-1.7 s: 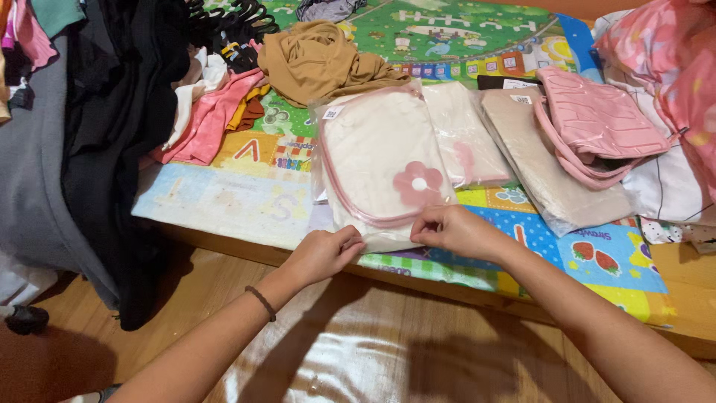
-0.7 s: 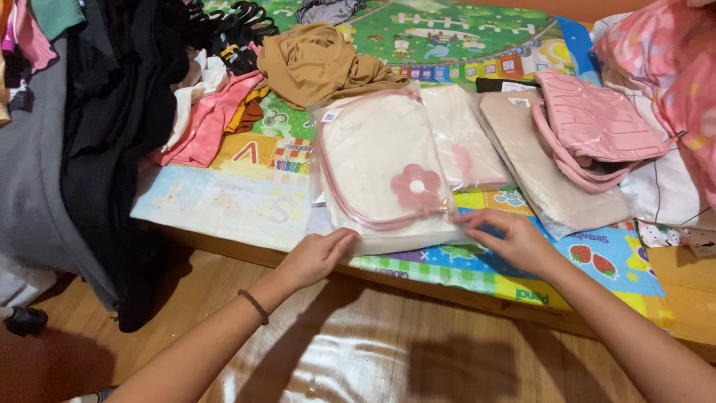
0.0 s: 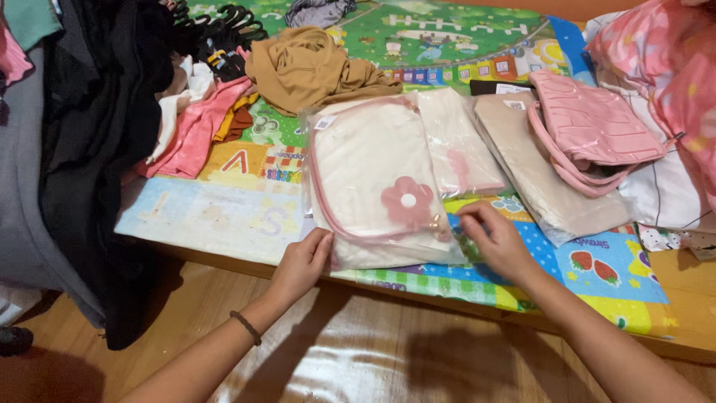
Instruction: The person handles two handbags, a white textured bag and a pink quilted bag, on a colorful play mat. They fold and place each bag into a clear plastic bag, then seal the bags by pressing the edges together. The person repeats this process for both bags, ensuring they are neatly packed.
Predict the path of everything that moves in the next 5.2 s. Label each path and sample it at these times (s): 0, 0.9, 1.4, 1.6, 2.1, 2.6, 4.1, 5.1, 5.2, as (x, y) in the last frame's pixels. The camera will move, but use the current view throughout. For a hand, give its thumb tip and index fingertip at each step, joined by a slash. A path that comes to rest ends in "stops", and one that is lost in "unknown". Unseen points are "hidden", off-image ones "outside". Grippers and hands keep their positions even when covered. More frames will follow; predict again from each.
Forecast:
right hand: (458, 223)/(455, 217) (458, 281)/(449, 272) (455, 275)/(447, 273) (454, 287)/(444, 277) (449, 284)/(449, 282) (458, 288)/(460, 286) (460, 237)/(455, 238) (460, 234)/(457, 234) (457, 231)/(457, 230)

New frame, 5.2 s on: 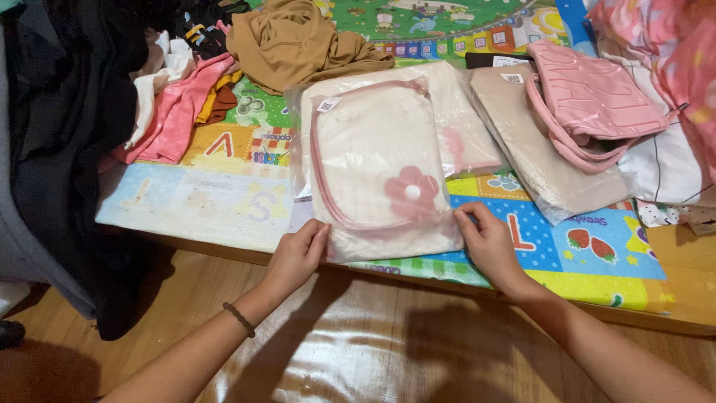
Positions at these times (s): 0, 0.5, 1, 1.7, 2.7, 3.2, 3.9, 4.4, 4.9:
white flower handbag in clear plastic bag: (379, 168) (380, 167) (385, 168) (384, 171) (389, 182) (376, 175) (393, 163) (384, 170) (376, 172)
left hand: (328, 230)/(328, 240) (331, 222)/(327, 237) (336, 222)/(331, 239) (304, 212)/(294, 234) (350, 275)/(360, 235) (339, 271)/(351, 226) (357, 183)/(345, 228) (406, 197)/(394, 162) (417, 199)/(402, 162)
right hand: (456, 216)/(456, 215) (449, 219)/(460, 224) (373, 271)/(364, 234) (428, 261)/(433, 217) (469, 265)/(474, 251) (425, 242)/(404, 248) (487, 134)/(484, 139) (434, 168)/(455, 141) (419, 131)/(446, 104)

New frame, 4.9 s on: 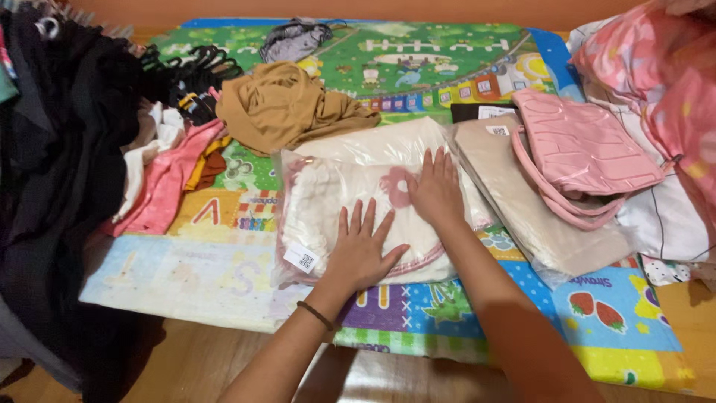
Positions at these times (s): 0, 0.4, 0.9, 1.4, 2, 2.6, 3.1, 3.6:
white flower handbag in clear plastic bag: (364, 221) (368, 222) (374, 222) (336, 215) (349, 227) (369, 185) (363, 192) (363, 192)
beige handbag in clear plastic bag: (529, 201) (529, 201) (529, 201) (529, 201) (529, 201) (534, 200) (538, 163) (405, 164)
left hand: (405, 248)/(389, 210) (406, 251)/(387, 209) (293, 261)/(287, 285) (289, 229)/(297, 232) (305, 191)/(311, 168) (414, 201)/(389, 174) (434, 222)/(412, 191) (380, 211)/(383, 177)
right hand: (406, 176)/(431, 148) (410, 235)/(426, 199) (465, 211)/(466, 211) (420, 257)/(413, 267) (443, 229)/(436, 236) (499, 220)/(514, 185) (564, 160)/(560, 152) (524, 95)/(484, 90)

